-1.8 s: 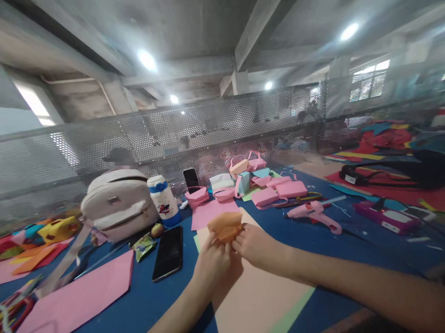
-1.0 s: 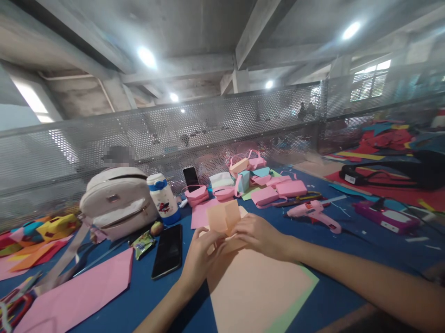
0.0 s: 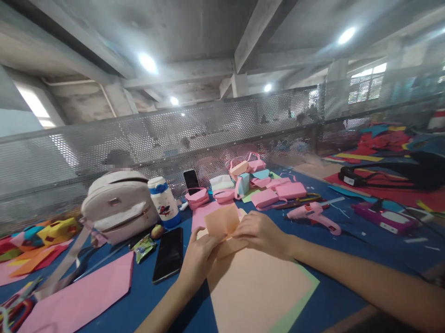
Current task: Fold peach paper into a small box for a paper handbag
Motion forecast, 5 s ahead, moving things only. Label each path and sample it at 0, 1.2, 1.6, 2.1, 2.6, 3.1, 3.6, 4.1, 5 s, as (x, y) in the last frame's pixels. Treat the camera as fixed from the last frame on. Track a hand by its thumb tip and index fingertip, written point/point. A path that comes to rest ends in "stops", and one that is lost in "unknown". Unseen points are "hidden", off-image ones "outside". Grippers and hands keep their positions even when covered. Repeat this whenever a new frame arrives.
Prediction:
folded peach paper box: (225, 228) (225, 230) (225, 232) (227, 231) (226, 230) (225, 231) (224, 230) (229, 229) (236, 238)
left hand: (219, 241)/(229, 238) (228, 244)/(230, 251) (225, 246)/(228, 253) (218, 243)/(221, 249) (226, 248)/(226, 256) (220, 250)/(226, 257) (217, 254)/(225, 250) (224, 252)/(234, 242) (244, 267)/(218, 217)
right hand: (234, 239)/(231, 239) (230, 243)/(233, 245) (237, 241)/(239, 243) (241, 236)/(242, 236) (236, 246)/(231, 247) (233, 242)/(223, 242) (237, 246)/(231, 247) unknown

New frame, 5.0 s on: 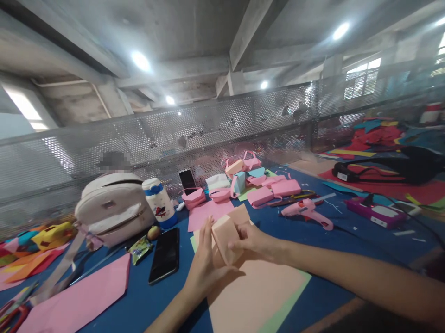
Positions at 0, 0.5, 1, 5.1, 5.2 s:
folded peach paper box: (229, 237) (225, 233) (218, 232) (226, 227) (225, 230)
left hand: (238, 266)/(211, 217) (227, 247)/(209, 216) (204, 228)/(210, 225) unknown
right hand: (228, 247)/(219, 238) (227, 240)/(220, 235) (236, 221)/(225, 215) (239, 241)/(235, 238) (240, 242)/(235, 238)

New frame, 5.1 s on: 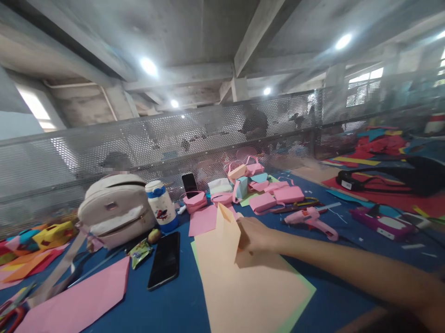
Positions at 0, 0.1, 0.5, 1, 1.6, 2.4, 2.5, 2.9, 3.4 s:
right hand: (242, 249)/(238, 244) (243, 249)/(237, 245) (246, 242)/(233, 229) (233, 241)/(233, 240) (238, 243)/(238, 247) (229, 238)/(228, 239) (229, 239)/(227, 240) (230, 238)/(233, 239) (232, 236)/(236, 235)

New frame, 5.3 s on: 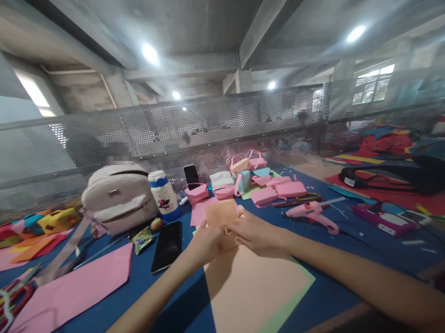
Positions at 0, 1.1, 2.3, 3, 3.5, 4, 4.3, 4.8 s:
left hand: (215, 244)/(224, 243) (228, 241)/(226, 246) (224, 242)/(225, 244) (216, 242)/(219, 244) (214, 245)/(219, 244) (212, 235)/(221, 237) (218, 231)/(225, 236) (220, 225)/(224, 230)

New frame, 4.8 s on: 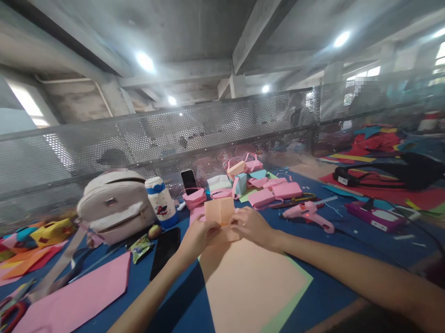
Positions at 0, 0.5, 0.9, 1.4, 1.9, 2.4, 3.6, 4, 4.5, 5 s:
folded peach paper box: (221, 218) (222, 223) (223, 224) (223, 225) (223, 222) (223, 221) (223, 222) (223, 222) (223, 223) (226, 226)
left hand: (218, 229)/(222, 234) (217, 223)/(220, 228) (221, 228)/(224, 233) (225, 235)/(226, 243) (217, 244)/(228, 239) (217, 246)/(228, 236) (216, 244)/(227, 240) (215, 244)/(223, 241) (217, 233)/(220, 239) (206, 212)/(203, 204)
right hand: (230, 227)/(231, 228) (230, 217)/(232, 224) (227, 225)/(232, 232) (227, 234)/(231, 236) (237, 239)/(239, 235) (240, 239)/(228, 237) (240, 239)/(232, 236) (238, 238)/(230, 235) (238, 207)/(231, 202) (234, 217)/(232, 212)

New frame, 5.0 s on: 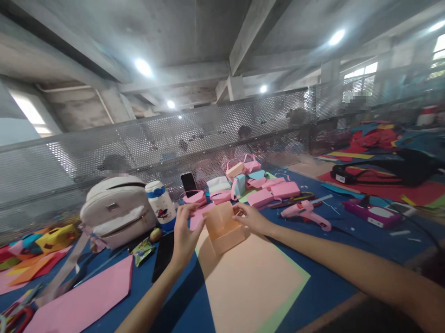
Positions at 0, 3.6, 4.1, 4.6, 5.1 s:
folded peach paper box: (225, 228) (239, 242) (241, 245) (247, 255) (255, 262)
right hand: (232, 218)/(230, 213) (247, 237)/(239, 240) (248, 239)/(241, 244) (251, 250)/(238, 247) (260, 250)/(248, 247)

